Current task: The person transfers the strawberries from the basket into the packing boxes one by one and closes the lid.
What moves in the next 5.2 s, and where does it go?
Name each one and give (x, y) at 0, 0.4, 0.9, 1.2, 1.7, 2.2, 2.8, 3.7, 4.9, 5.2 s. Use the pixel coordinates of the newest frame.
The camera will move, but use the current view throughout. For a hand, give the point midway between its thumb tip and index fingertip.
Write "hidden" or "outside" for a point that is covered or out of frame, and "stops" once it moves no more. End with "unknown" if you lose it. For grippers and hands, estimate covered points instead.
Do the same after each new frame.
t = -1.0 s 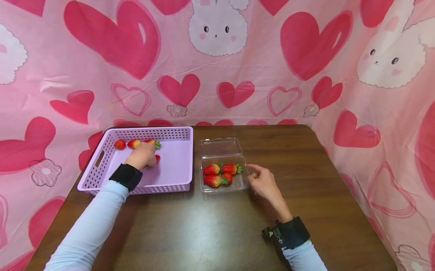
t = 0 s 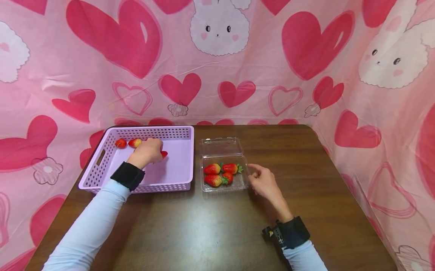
red strawberry: (162, 154) (167, 152) (173, 150) (176, 149) (186, 151) (194, 151) (204, 156) (214, 167) (225, 179) (225, 181)
left hand: (160, 157) (164, 155) (171, 153) (174, 152) (186, 153) (193, 154) (203, 159) (213, 169) (222, 179) (224, 183)

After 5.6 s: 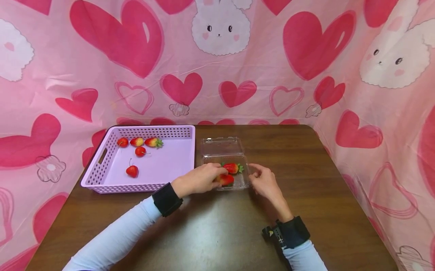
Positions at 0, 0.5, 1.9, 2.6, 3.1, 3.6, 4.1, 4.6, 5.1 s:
left hand: (225, 183) (222, 183) (220, 183) (219, 179) (217, 173) (209, 162) (193, 147) (173, 137) (156, 139)

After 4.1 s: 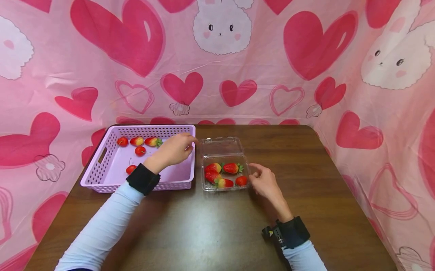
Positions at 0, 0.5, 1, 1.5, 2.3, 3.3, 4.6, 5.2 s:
red cherry with stem: (140, 151) (140, 151) (140, 151) (140, 151) (143, 151) (145, 152) (147, 152) (153, 148)
left hand: (194, 147) (173, 137) (156, 138) (144, 142) (143, 150) (144, 151) (146, 152) (152, 150)

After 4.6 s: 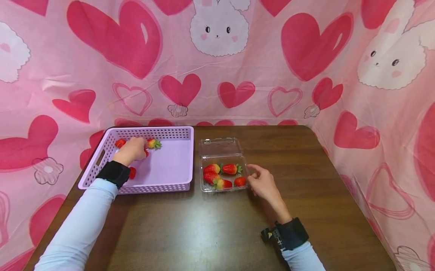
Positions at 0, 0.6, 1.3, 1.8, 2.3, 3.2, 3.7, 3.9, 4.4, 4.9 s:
red cherry with stem: (145, 154) (151, 149) (160, 148) (166, 150) (176, 153) (188, 158) (196, 162) (200, 165) (210, 176) (212, 181)
left hand: (144, 153) (150, 151) (159, 150) (166, 151) (176, 154) (192, 158) (199, 163) (204, 166) (213, 178) (216, 184)

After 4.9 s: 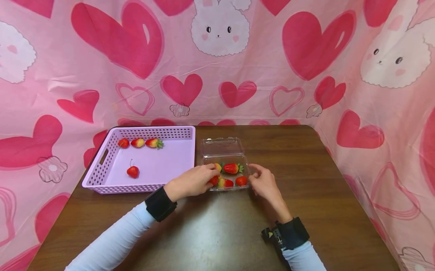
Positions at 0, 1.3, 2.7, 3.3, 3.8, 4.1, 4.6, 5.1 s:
left hand: (217, 183) (216, 186) (216, 175) (211, 171) (204, 163) (199, 157) (188, 146) (170, 136)

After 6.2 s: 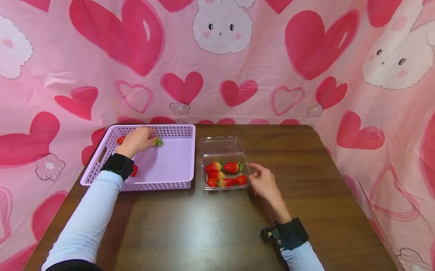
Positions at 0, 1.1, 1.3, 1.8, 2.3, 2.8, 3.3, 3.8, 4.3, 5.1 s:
strawberry with green leaves: (154, 142) (154, 147) (155, 148) (156, 149) (156, 151) (158, 150) (162, 146) (163, 142) (167, 140) (178, 142)
left hand: (154, 139) (153, 148) (153, 148) (154, 151) (154, 152) (156, 150) (161, 146) (161, 144) (166, 142) (177, 143)

